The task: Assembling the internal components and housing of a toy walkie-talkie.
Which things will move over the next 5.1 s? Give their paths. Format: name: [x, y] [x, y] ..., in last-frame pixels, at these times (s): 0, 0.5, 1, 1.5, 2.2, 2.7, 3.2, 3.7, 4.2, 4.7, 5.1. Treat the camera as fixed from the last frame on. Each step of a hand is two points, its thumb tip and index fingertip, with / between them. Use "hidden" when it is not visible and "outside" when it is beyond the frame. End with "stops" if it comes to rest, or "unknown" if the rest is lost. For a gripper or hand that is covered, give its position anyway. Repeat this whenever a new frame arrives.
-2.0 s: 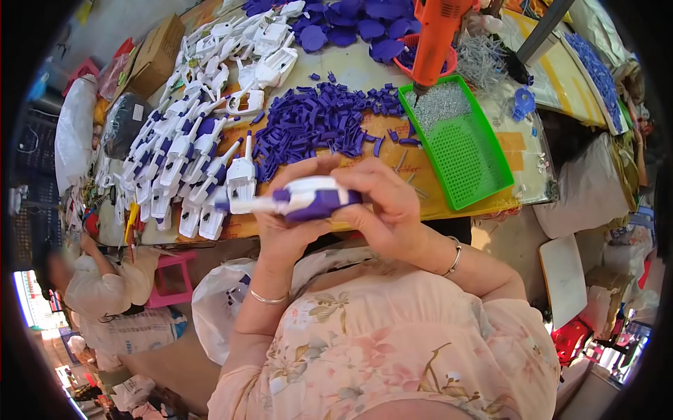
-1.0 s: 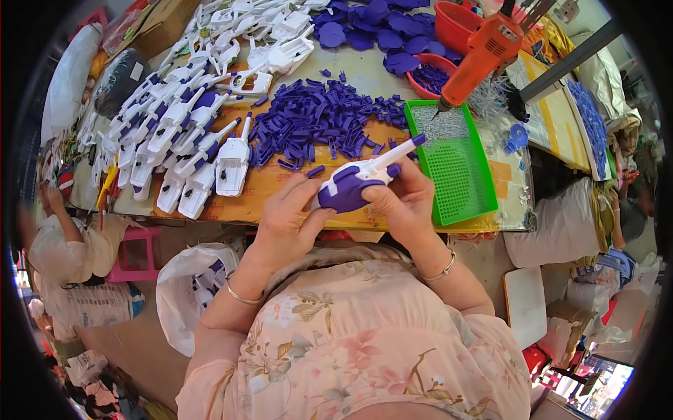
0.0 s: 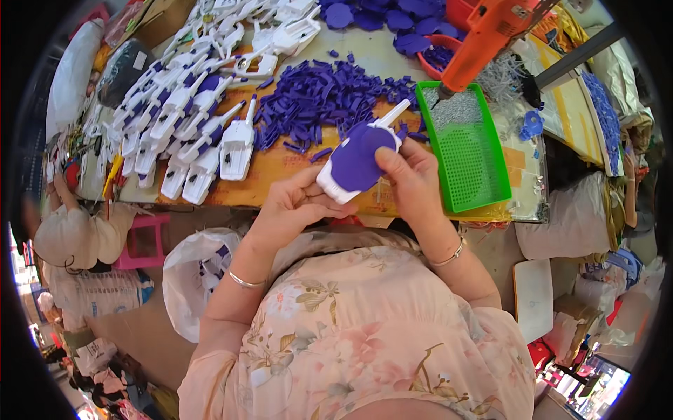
assembled white and purple toy walkie-talkie: [359, 161] [354, 165] [370, 181] [330, 125] [137, 106] hidden hidden hidden hidden hidden hidden
white back housing with battery compartment: [297, 35] [297, 35] [297, 35] [297, 35] [297, 35] [302, 35] outside [417, 24] [365, 112] [348, 118] [348, 118]
white front housing with speaker: hidden hidden hidden hidden hidden hidden [302, 29] [361, 171] [358, 191] [351, 192] [326, 201]
small circuit board with yellow wires: hidden hidden hidden hidden hidden hidden [290, 11] [375, 124] [377, 157] [367, 161] [349, 170]
left hand: [333, 203]/[343, 167] [331, 199]/[343, 182] [362, 211]/[362, 168] [326, 128]/[340, 105] [158, 89]/[147, 81] [298, 56]/[296, 27] outside [390, 67]/[425, 7] [338, 122]/[376, 87] [313, 190]/[314, 172] [315, 186]/[328, 160]
right hand: [380, 150]/[371, 139] [380, 146]/[362, 145] [380, 188]/[379, 163] [431, 193]/[432, 174] [394, 200]/[394, 195] [387, 205]/[390, 200] [388, 203]/[391, 198] [387, 174]/[403, 123] [376, 184]/[374, 163] [369, 188]/[365, 168] [344, 210]/[343, 187]

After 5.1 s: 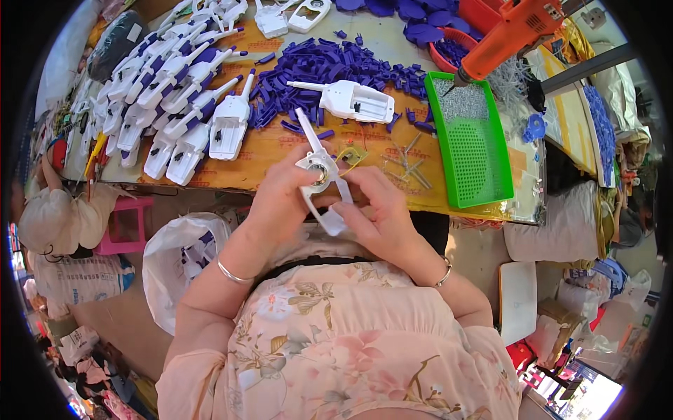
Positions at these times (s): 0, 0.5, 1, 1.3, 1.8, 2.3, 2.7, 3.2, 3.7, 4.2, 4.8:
white back housing with battery compartment: [356, 102] [356, 102] [356, 102] [356, 102] [356, 102] [381, 98] [370, 109] [361, 118] [361, 169] [360, 173] [350, 171]
white front housing with speaker: [325, 189] [308, 189] [300, 195] [365, 173] [395, 161] [396, 170] [388, 166] [395, 152] [386, 180] [380, 187] [383, 166]
small circuit board with yellow wires: [352, 156] [337, 158] [332, 148] [365, 111] [413, 102] [407, 112] [389, 111] [389, 120] [368, 144] [365, 148] [354, 146]
left hand: [315, 171]/[330, 145] [315, 170]/[326, 147] [313, 190]/[317, 158] [373, 199]/[375, 144] [349, 122]/[341, 104] [361, 81]/[371, 80] [381, 66]/[392, 62] [362, 119]/[373, 92] [358, 166]/[374, 133] [351, 158]/[370, 144] [343, 158]/[364, 140]
right hand: [344, 200]/[345, 174] [369, 141]/[360, 126] [347, 146]/[346, 140] [380, 116]/[385, 114] [423, 96]/[422, 98] [421, 107]/[425, 104] [398, 110]/[402, 102] [405, 117]/[410, 112] [387, 140]/[395, 136] [383, 150]/[392, 147] [514, 92]/[554, 88]

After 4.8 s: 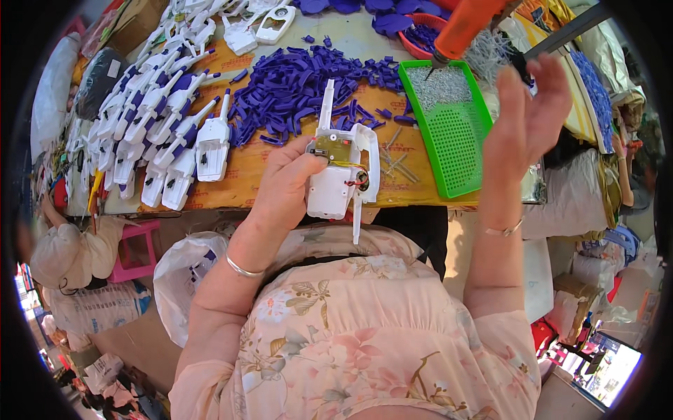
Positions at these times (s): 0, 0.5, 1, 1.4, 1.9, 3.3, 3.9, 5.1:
white back housing with battery compartment: [330, 176] [342, 185] [341, 184] [339, 180] [340, 180] [350, 181] stops
small circuit board with yellow wires: [333, 150] [345, 161] [344, 164] [340, 160] [340, 159] [350, 160] stops
orange electric screwdriver: [468, 21] [483, 25] [540, 85] [549, 98] [544, 97] [457, 75] [432, 82] [442, 95]
left hand: [323, 164]/[343, 143] [334, 173]/[353, 151] [334, 171]/[354, 155] [330, 168]/[345, 150] [330, 169]/[347, 149] [343, 168]/[360, 149] stops
right hand: [489, 71]/[534, 59] [449, 47]/[448, 26] [515, 96]/[509, 71] [518, 84]/[522, 86] [516, 83]/[519, 85] [387, 115]/[413, 83] [387, 108]/[401, 91] [380, 117]/[401, 102]

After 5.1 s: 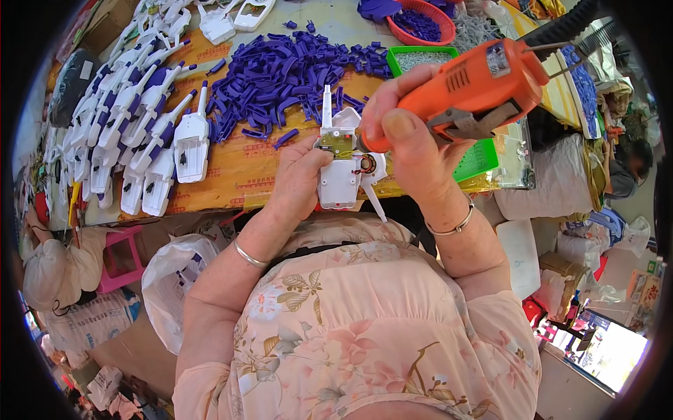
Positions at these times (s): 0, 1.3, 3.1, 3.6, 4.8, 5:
orange electric screwdriver: [457, 92] [461, 78] [457, 85] [461, 100] stops
left hand: [327, 158]/[348, 139] [328, 160]/[339, 127] [324, 157]/[316, 104] [326, 159]/[316, 105] [328, 157]/[341, 130] [330, 157]/[343, 130]
right hand: [380, 110]/[397, 92] [399, 83]/[406, 72] [371, 108]/[401, 77] [431, 128]/[399, 93] [374, 129]/[401, 83] [372, 126]/[404, 83]

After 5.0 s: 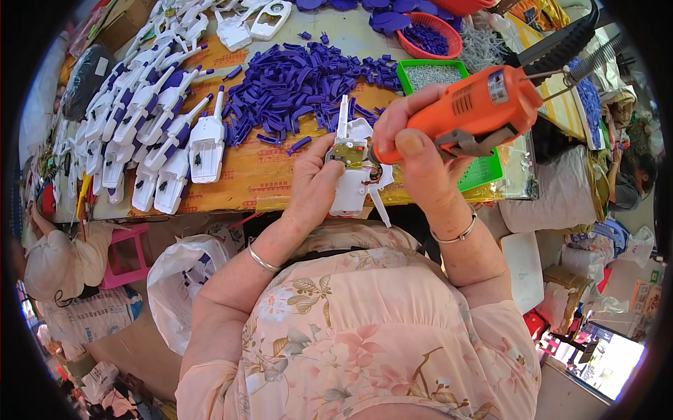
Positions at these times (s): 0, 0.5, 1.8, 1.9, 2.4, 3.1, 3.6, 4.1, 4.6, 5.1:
white front housing with speaker: [371, 160] [372, 158] [364, 139] [369, 157] [374, 157] [358, 139] stops
orange electric screwdriver: [464, 110] [468, 119] [465, 142] [470, 124] [474, 44] stops
left hand: [340, 165]/[354, 139] [339, 166]/[352, 141] [341, 168]/[353, 146] [341, 167]/[353, 145] [340, 169]/[351, 143] [333, 162]/[336, 142] [328, 158]/[336, 150] [329, 156]/[336, 150] [331, 161]/[335, 149] [337, 159]/[334, 143]
right hand: [383, 135]/[412, 96] [404, 148]/[406, 126] [385, 169]/[396, 138] [403, 161]/[413, 107] [364, 162]/[367, 137] [352, 164]/[352, 151] stops

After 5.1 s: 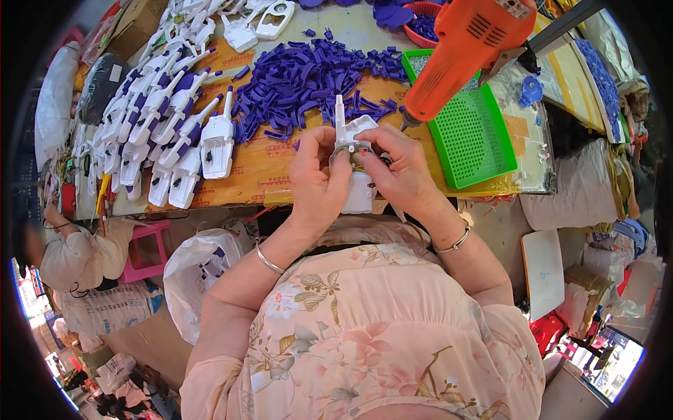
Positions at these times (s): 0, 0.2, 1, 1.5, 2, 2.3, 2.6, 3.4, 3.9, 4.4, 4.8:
white back housing with battery compartment: [356, 181] [355, 181] [356, 185] [355, 184] [352, 187] [343, 189] [333, 181] [349, 199] [350, 206] [349, 209] [353, 213]
white front housing with speaker: [365, 128] [365, 128] [367, 130] [366, 130] [364, 132] [362, 153] [374, 156] [383, 169] [386, 174] [384, 179] [386, 181]
small circuit board with yellow wires: [355, 160] [353, 160] [354, 163] [353, 164] [345, 169] [338, 167] [329, 161] [353, 178] [354, 183] [355, 187] [358, 189]
thin metal spring antenna: [402, 126] [402, 126] [402, 126] [402, 126] [402, 126] [399, 129] [396, 132] [358, 143] [359, 137] [354, 148] [355, 154]
left hand: [343, 153]/[339, 137] [341, 151]/[338, 138] [343, 152]/[340, 140] [342, 150]/[341, 140] [332, 151]/[335, 148] [323, 147]/[328, 141] [314, 141]/[320, 139] [343, 147]/[355, 139] [345, 152]/[364, 147] [344, 154]/[363, 150] [350, 154]/[363, 155]
right hand: [362, 157]/[357, 143] [361, 157]/[357, 142] [359, 161]/[358, 149] [361, 159]/[356, 146] [355, 165]/[354, 152] [369, 143]/[366, 129] [411, 127]/[406, 124] [371, 143]/[364, 141] [367, 129]/[363, 121] [358, 141]/[356, 133] [359, 145]/[351, 137]

